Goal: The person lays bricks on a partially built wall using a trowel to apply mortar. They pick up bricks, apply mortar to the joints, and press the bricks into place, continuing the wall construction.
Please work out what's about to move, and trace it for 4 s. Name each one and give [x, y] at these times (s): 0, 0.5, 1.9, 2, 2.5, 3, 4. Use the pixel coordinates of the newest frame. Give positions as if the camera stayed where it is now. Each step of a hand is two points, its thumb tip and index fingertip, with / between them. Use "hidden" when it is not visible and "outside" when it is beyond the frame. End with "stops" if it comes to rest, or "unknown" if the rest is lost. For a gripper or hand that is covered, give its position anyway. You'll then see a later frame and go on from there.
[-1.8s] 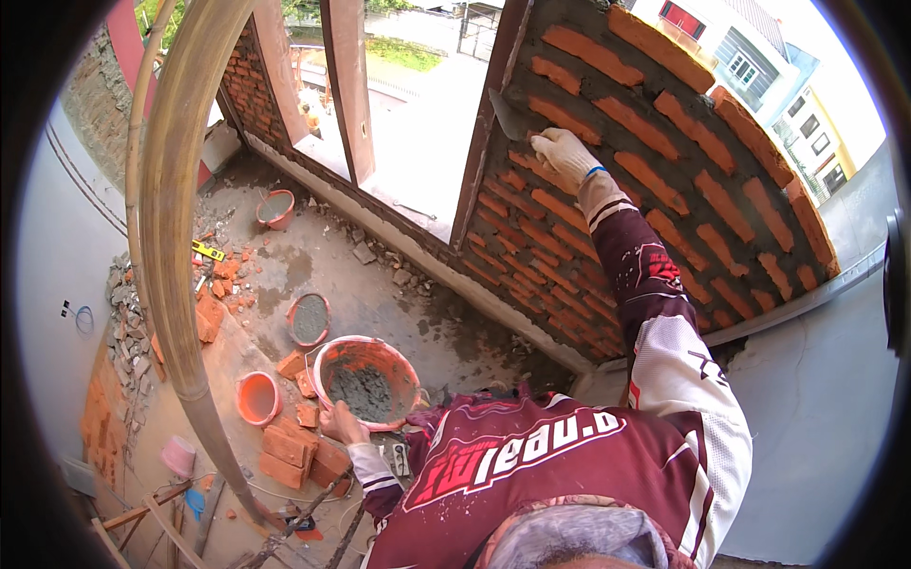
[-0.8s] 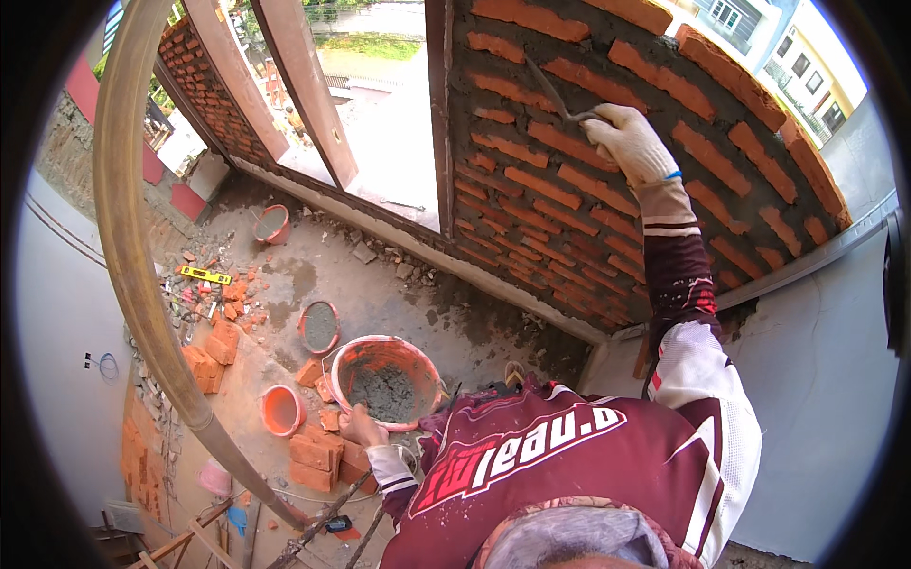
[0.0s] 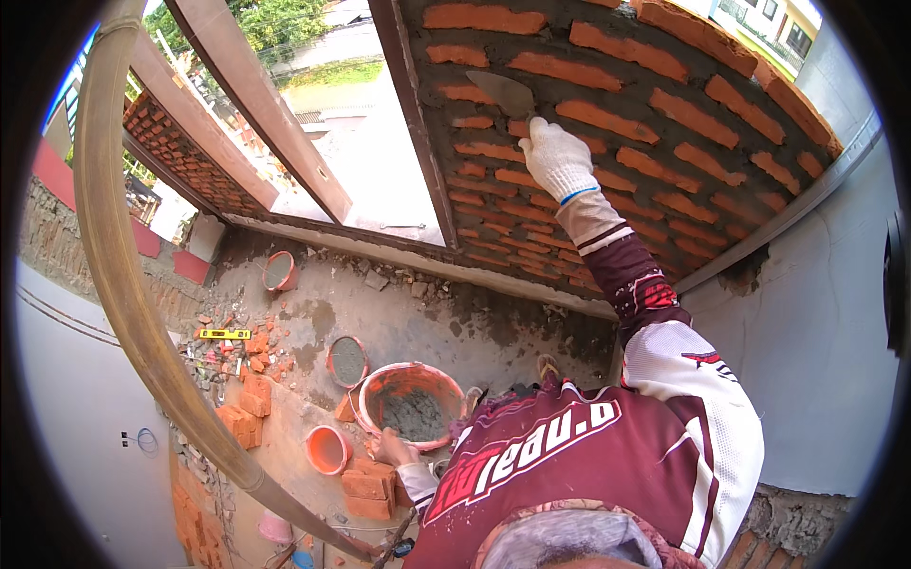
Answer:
orange plastic mortar bucket: [413, 405] [398, 387] [394, 417] [396, 414] [433, 365] [508, 316] [536, 300]
pointed steel trowel: [511, 98] [594, 114] [450, 106] [452, 124] [449, 339] [509, 333] [559, 283]
left hand: [391, 429]/[384, 433] [374, 413]/[367, 418] [376, 440]/[370, 445] [377, 436]/[371, 443] [402, 379]/[387, 362] [473, 320]/[470, 305] [504, 295]/[497, 292]
right hand: [525, 143]/[539, 133] [602, 158]/[616, 153] [457, 152]/[471, 153] [458, 161]/[472, 162] [488, 345]/[485, 339] [537, 351]/[535, 343] [589, 319]/[588, 312]

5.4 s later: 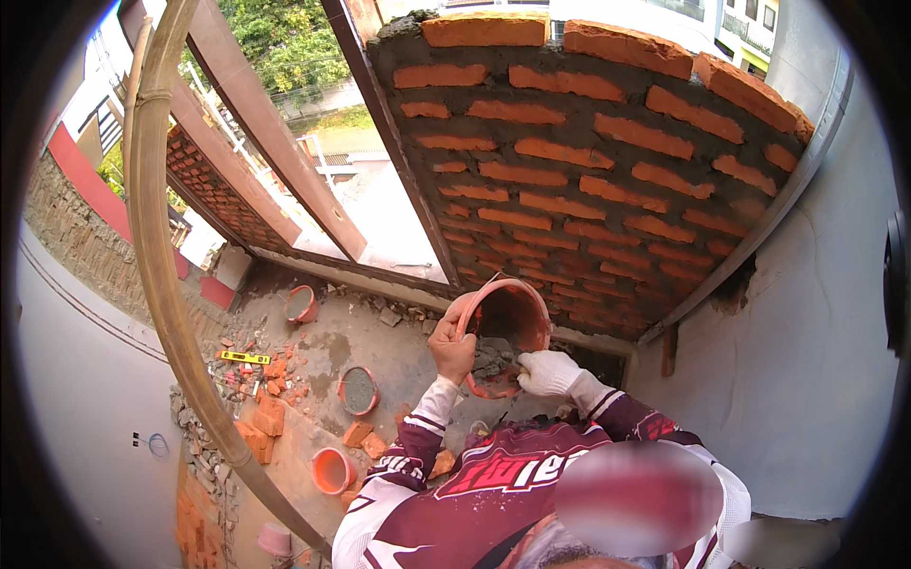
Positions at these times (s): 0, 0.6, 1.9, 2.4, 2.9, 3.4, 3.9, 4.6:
orange plastic mortar bucket: [500, 336] [515, 327] [510, 331] [505, 345] [440, 381] [409, 467] [419, 474] [404, 460]
pointed steel trowel: [500, 368] [511, 345] [530, 340] [506, 373] [495, 290] [555, 121] [533, 111] [545, 92]
left hand: [469, 333]/[466, 329] [483, 323]/[479, 328] [480, 321]/[480, 301] [470, 340]/[465, 317] [414, 392]/[405, 388] [386, 481]/[377, 472] [407, 488]/[401, 496] [386, 468]/[370, 473]
right hand: [527, 371]/[532, 363] [537, 362]/[539, 357] [559, 360]/[565, 356] [539, 384]/[542, 385] [564, 309]/[560, 288] [594, 151]/[587, 156] [549, 160]/[563, 148] [550, 143]/[566, 138]

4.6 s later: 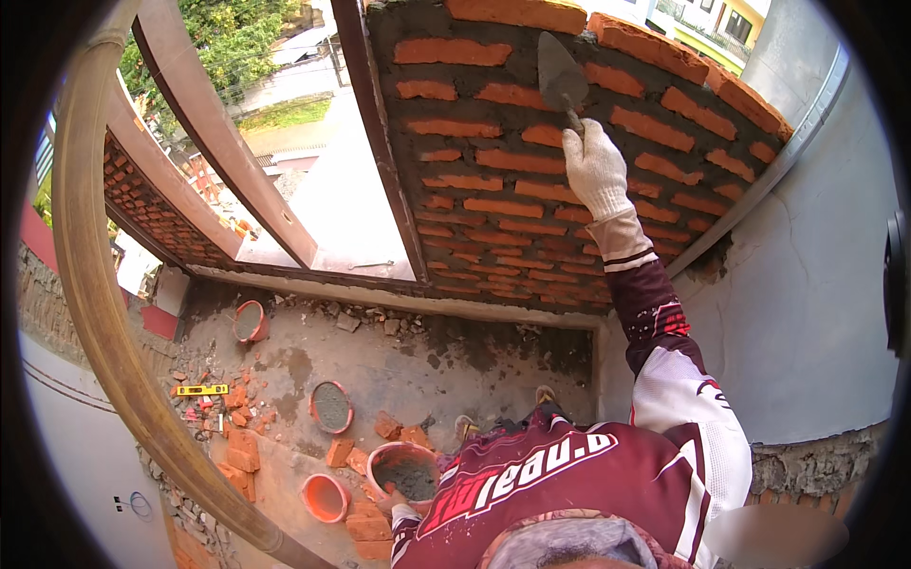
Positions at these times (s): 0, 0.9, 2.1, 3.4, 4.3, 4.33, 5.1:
orange plastic mortar bucket: [406, 474] [408, 469] [428, 424] [532, 330] [592, 314] [599, 312] [627, 317]
pointed steel trowel: [562, 80] [542, 91] [526, 245] [544, 345] [595, 336] [591, 339] [606, 344]
left hand: [390, 486]/[374, 495] [394, 483]/[391, 488] [399, 435]/[387, 427] [497, 327]/[496, 333] [566, 303]/[562, 307] [573, 301]/[567, 306] [607, 304]/[601, 308]
right hand: [569, 133]/[579, 127] [547, 141]/[563, 143] [558, 282]/[560, 273] [570, 364]/[568, 358] [605, 358]/[605, 354] [602, 362]/[600, 358] [619, 362]/[618, 359]

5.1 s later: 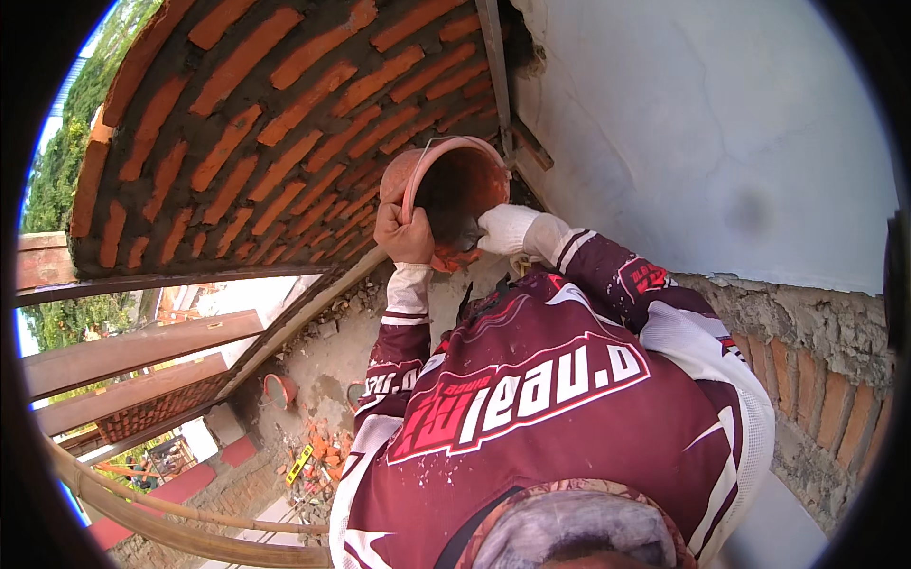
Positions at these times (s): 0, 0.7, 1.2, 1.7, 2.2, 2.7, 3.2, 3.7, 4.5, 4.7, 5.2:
orange plastic mortar bucket: [448, 201] [446, 236] [421, 304] [437, 270] [440, 228] [430, 233] [432, 230] [446, 235] [449, 252] [436, 287] [423, 293]
pointed steel trowel: [463, 232] [468, 224] [503, 120] [475, 265] [468, 225] [462, 214] [446, 237] [449, 262] [483, 269] [496, 192] [487, 189]
left hand: [412, 209]/[406, 222] [405, 241]/[400, 241] [398, 326]/[387, 320] [407, 287]/[395, 272] [408, 235]/[399, 246] [391, 242]/[384, 254] [389, 240]/[386, 242] [412, 237]/[407, 244] [410, 274]/[403, 270] [403, 306]/[395, 301] [394, 315]/[385, 310]
right hand: [488, 242]/[493, 233] [502, 246]/[510, 233] [537, 128]/[555, 129] [509, 257]/[517, 246] [489, 232]/[492, 227] [497, 237]/[493, 230] [487, 257]/[487, 245] [480, 278]/[485, 269] [545, 270]/[538, 251] [562, 191]/[565, 188] [512, 206]/[532, 194]

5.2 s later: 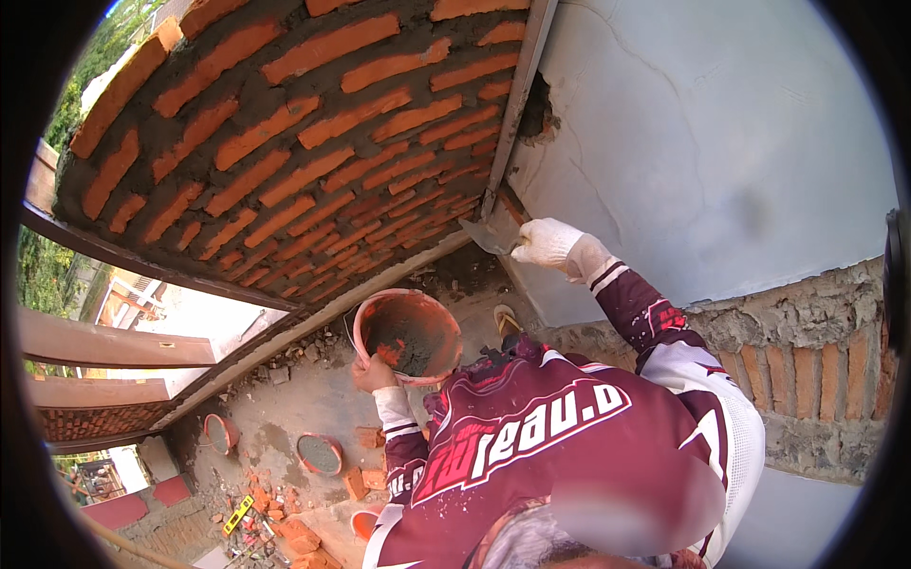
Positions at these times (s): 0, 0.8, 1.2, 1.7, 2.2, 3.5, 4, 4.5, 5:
orange plastic mortar bucket: [407, 337] [381, 353] [383, 353] [382, 356] [386, 356] [424, 254] [443, 262] [430, 264] [421, 287]
pointed steel trowel: [494, 236] [528, 157] [533, 133] [532, 150] [530, 148] [429, 260] [450, 275] [455, 255] [438, 297]
left hand: [375, 357]/[367, 351] [351, 382]/[341, 383] [351, 382]/[345, 386] [349, 385]/[345, 390] [353, 385]/[346, 390] [377, 258]/[372, 264] [404, 267]/[401, 271] [390, 268]/[386, 276] [381, 301]/[378, 302]
right hand: [517, 253]/[531, 244] [521, 190]/[532, 181] [526, 151]/[530, 149] [512, 171]/[522, 173] [517, 162]/[522, 166] [448, 288]/[452, 277] [458, 300]/[465, 299] [468, 293]/[470, 282] [475, 315]/[469, 305]

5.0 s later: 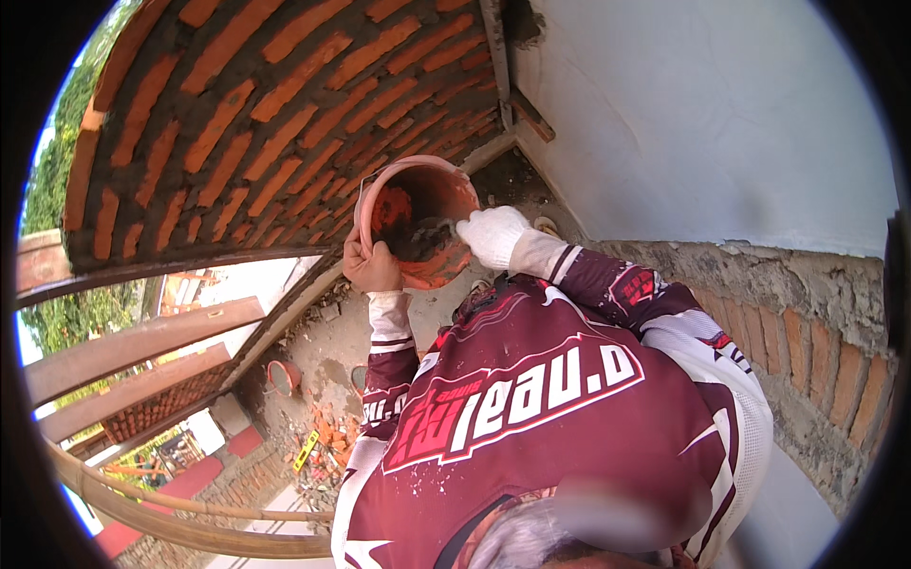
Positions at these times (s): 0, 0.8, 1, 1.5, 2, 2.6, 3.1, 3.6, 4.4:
orange plastic mortar bucket: [419, 222] [395, 268] [394, 291] [355, 327] [358, 325] [358, 290] [347, 284] [383, 331] [294, 289]
pointed steel trowel: [438, 229] [423, 248] [429, 279] [362, 293] [376, 347] [391, 300] [264, 286] hidden [305, 299]
left hand: [378, 243]/[374, 246] [375, 291]/[371, 292] [378, 315]/[373, 313] [348, 357]/[331, 349] [350, 357]/[345, 357] [353, 316]/[351, 318] [351, 333]/[349, 346] [388, 370]/[387, 378] [286, 331]/[266, 327]
right hand: [480, 244]/[474, 234] [460, 251]/[456, 240] [453, 282]/[460, 272] [401, 286]/[399, 277] [403, 339]/[403, 323] [414, 287]/[413, 276] [286, 238]/[295, 234] unknown

